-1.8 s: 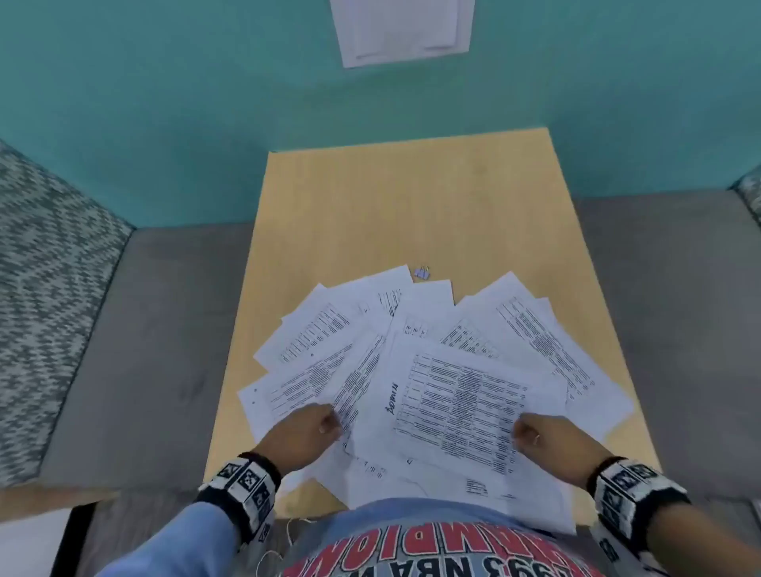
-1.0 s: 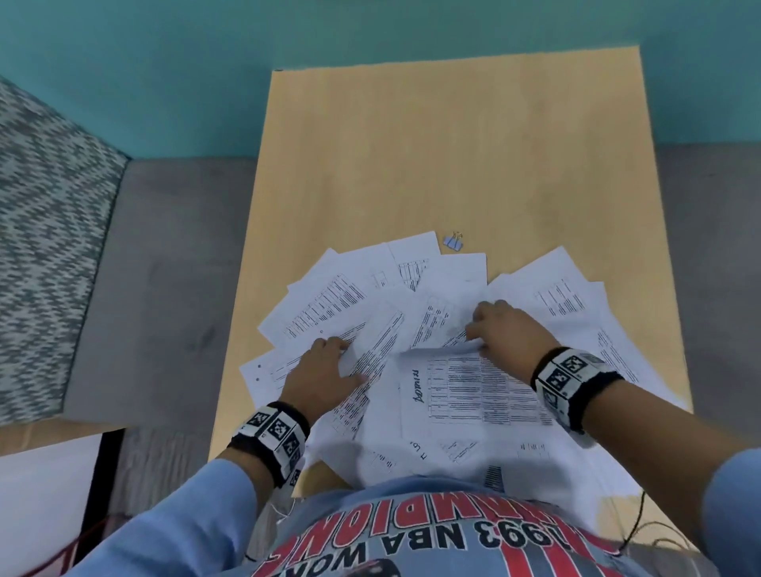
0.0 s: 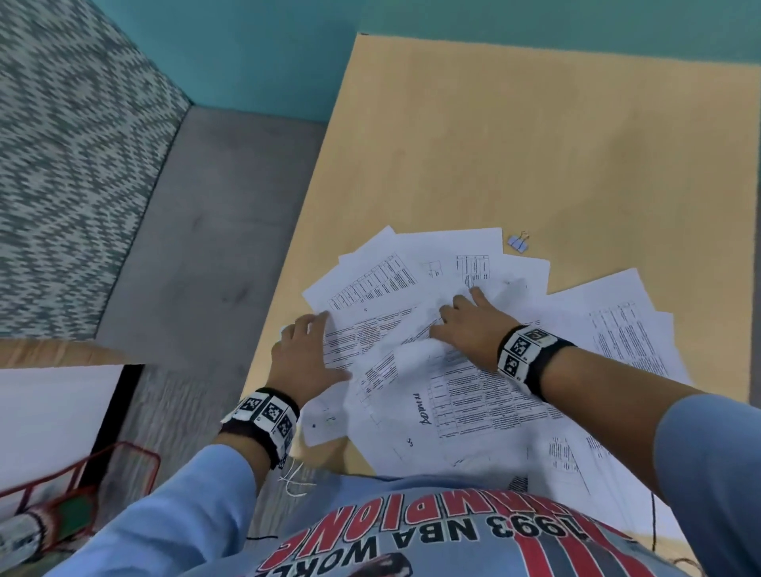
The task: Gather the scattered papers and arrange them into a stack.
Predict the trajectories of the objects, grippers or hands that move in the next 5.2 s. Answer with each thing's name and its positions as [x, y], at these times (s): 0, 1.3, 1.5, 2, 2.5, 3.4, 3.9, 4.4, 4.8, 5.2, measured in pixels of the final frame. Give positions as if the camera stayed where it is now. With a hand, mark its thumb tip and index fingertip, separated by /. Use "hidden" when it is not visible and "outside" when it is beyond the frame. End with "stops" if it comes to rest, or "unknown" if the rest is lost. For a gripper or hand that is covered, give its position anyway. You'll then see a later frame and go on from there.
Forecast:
stack of printed papers: [380, 309] [408, 306] [417, 312] [447, 332] [460, 329] [444, 362] [475, 385] [430, 316] [531, 384] [583, 376]
printed sheets marked Admin: [482, 399] [534, 396] [548, 388] [590, 415] [605, 409] [628, 420] [633, 440] [653, 407] outside outside
left hand: [351, 375]/[325, 316] [388, 299]/[362, 255] [389, 294]/[376, 268] [417, 305]/[398, 279] [426, 286]/[397, 247] [403, 333]/[389, 313] [436, 360]/[433, 340] [386, 295]/[383, 265] [462, 322]/[462, 285] [485, 316]/[482, 268]
right hand: [477, 338]/[436, 327] [574, 375]/[579, 375] [589, 380]/[594, 375] [626, 411]/[630, 403] [639, 400]/[647, 407] [693, 425]/[710, 402] [682, 440]/[695, 419] [730, 415]/[740, 395] [653, 380]/[646, 343] [705, 424]/[706, 358]

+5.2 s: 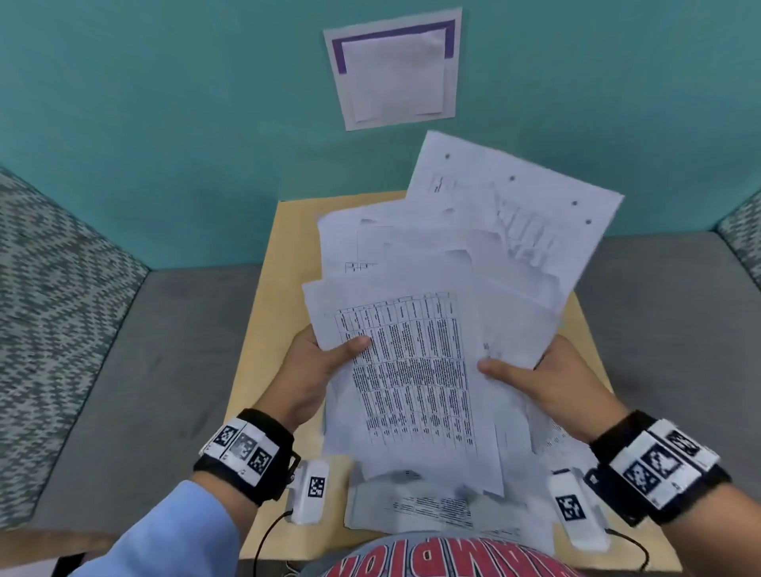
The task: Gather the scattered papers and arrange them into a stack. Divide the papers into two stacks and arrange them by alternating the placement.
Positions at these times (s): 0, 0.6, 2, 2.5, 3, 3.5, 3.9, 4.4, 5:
stack of printed papers: [422, 357] [442, 324] [439, 338] [433, 332] [420, 345] [423, 345] [419, 357] [423, 357] [413, 350]
printed sheets marked Admin: [517, 226] [528, 275] hidden hidden hidden hidden hidden hidden hidden
left hand: [364, 342]/[362, 316] [381, 347]/[370, 312] [390, 341]/[389, 321] [379, 322]/[366, 295] [382, 318]/[371, 327] [356, 370]/[353, 340] [355, 379]/[348, 358] [356, 372]/[355, 362] [376, 339]/[371, 307]
right hand: [484, 359]/[483, 327] [489, 348]/[494, 331] [482, 341]/[484, 323] [477, 336]/[477, 320] [488, 350]/[516, 306] [495, 353]/[502, 344] [481, 369]/[487, 356] [490, 373]/[496, 352] [445, 337]/[442, 335]

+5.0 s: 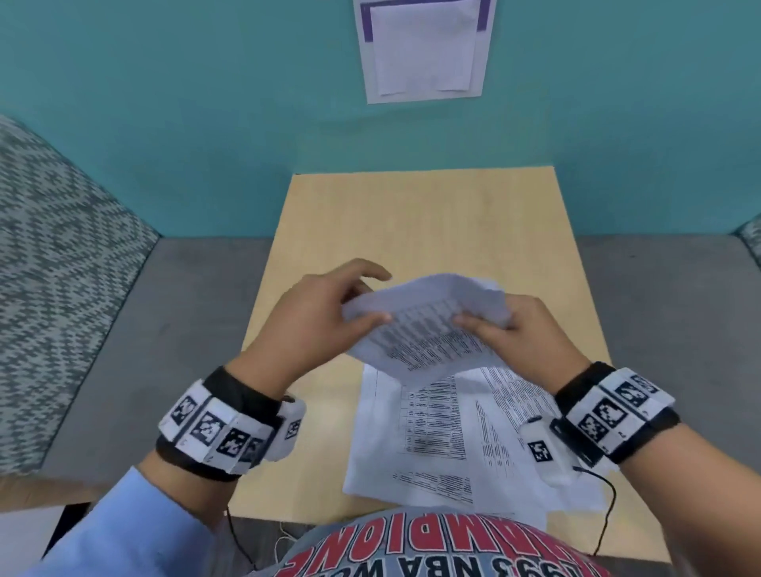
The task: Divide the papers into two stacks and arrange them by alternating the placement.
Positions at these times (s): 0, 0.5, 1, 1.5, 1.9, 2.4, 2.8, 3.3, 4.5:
stack of printed papers: [426, 327] [443, 334] [442, 326] [429, 327] [355, 319] [357, 339] [345, 344] [343, 348] [287, 349]
printed sheets with tables: [517, 404] [517, 404] [517, 404] [531, 392] [523, 390] [504, 416] [519, 414] [521, 407] [451, 427]
left hand: [390, 314]/[387, 282] [411, 335]/[410, 310] [413, 332]/[408, 318] [399, 337]/[396, 333] [326, 328]/[327, 313] [331, 349]/[333, 338] [321, 353]/[318, 346] [317, 357]/[317, 349] [261, 364]/[261, 357]
right hand: [458, 318]/[455, 316] [471, 329]/[472, 321] [475, 336]/[483, 350] [515, 381]/[536, 358] [543, 399]/[580, 385] [527, 437]/[576, 417] [545, 440]/[592, 419] [552, 421]/[562, 416] [481, 408]/[478, 369]

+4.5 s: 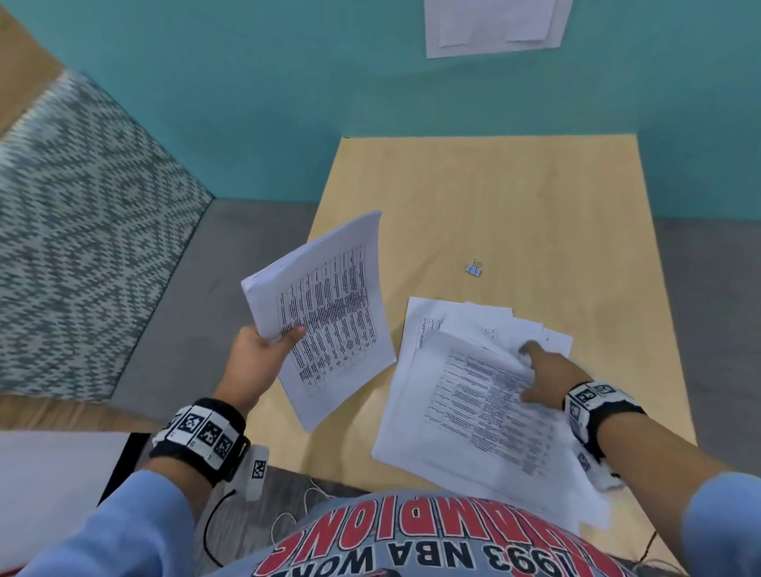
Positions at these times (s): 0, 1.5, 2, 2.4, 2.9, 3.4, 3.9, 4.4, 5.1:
stack of printed papers: [327, 315] [361, 327] [487, 309] [503, 344] [504, 332] [505, 300] [500, 304] [485, 309] [495, 344]
printed sheets with tables: [487, 410] [531, 338] [524, 310] hidden hidden hidden hidden hidden hidden
left hand: [302, 327]/[301, 320] [337, 323]/[335, 321] [420, 318]/[421, 297] [444, 341]/[447, 324] [446, 323]/[448, 305] [446, 298]/[443, 275] [446, 284]/[440, 259] [446, 273]/[436, 290] [416, 342]/[412, 344]
right hand: [523, 395]/[523, 355] [585, 353]/[572, 337] [553, 333]/[544, 305] [544, 350]/[551, 348] [546, 336]/[556, 321] [553, 312]/[558, 295] [547, 313]/[552, 308] [567, 321]/[616, 287] [561, 361]/[563, 353]

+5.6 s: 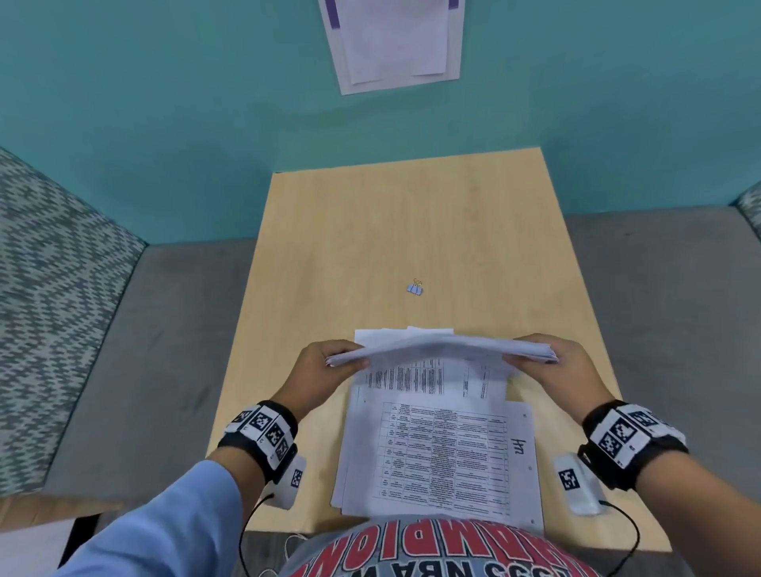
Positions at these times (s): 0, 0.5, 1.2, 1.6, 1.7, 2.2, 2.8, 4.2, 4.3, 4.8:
stack of printed papers: [440, 350] [440, 355] [435, 343] [409, 349] [408, 352] [325, 334] [264, 332] [274, 345] stops
printed sheets marked HR: [438, 452] [438, 452] [438, 452] [438, 452] [438, 452] [415, 450] [412, 432] [419, 422] stops
left hand: [365, 363]/[367, 357] [363, 354]/[370, 353] [375, 355]/[376, 320] [376, 345]/[373, 325] [379, 359]/[375, 336] [293, 336]/[287, 340] [237, 339]/[233, 333] [246, 350]/[241, 346] [244, 353]/[241, 348] [246, 355]/[242, 354]
right hand: [510, 359]/[507, 354] [501, 360]/[510, 322] [474, 343]/[471, 323] [440, 346]/[446, 332] [438, 352]/[444, 338] [411, 387]/[415, 351] [424, 395]/[432, 395] [429, 425]/[480, 392] [427, 426]/[477, 390] [438, 419]/[465, 403]

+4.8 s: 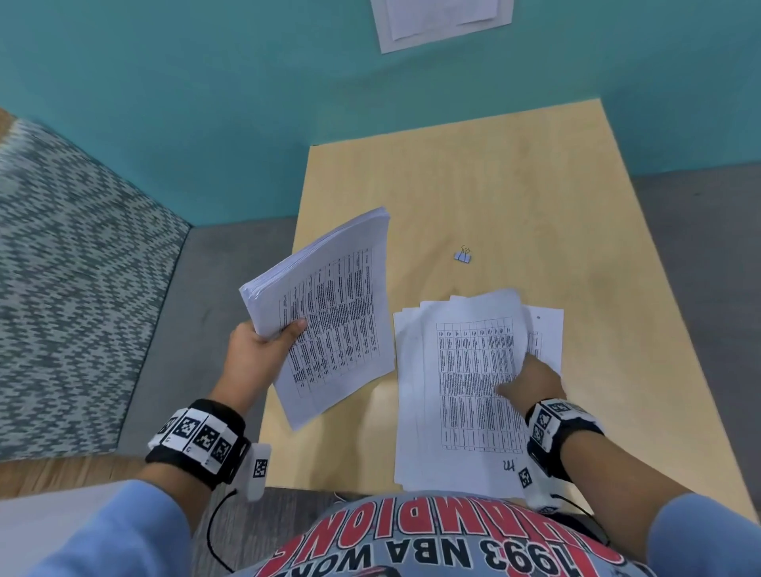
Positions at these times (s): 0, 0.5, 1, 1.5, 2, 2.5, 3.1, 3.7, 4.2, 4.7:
stack of printed papers: [329, 315] [329, 314] [331, 314] [359, 319] [490, 320] [498, 308] [500, 316] [495, 316] [485, 311] [506, 299]
printed sheets marked HR: [476, 390] [495, 387] [494, 385] [549, 350] [518, 315] hidden hidden hidden hidden hidden
left hand: [302, 320]/[297, 319] [303, 321]/[300, 320] [306, 319]/[301, 319] [340, 307]/[336, 310] [435, 295]/[430, 281] [447, 317]/[442, 298] [450, 325]/[438, 295] [438, 316]/[416, 267] [466, 282]/[457, 291] [426, 331]/[422, 290]
right hand: [493, 387]/[521, 372] [523, 386]/[540, 374] [520, 386]/[557, 359] [580, 322]/[633, 339] [552, 298]/[538, 278] [538, 313]/[542, 301] [549, 321]/[553, 298] [543, 318]/[545, 299] [553, 321]/[586, 284] [574, 313]/[579, 286]

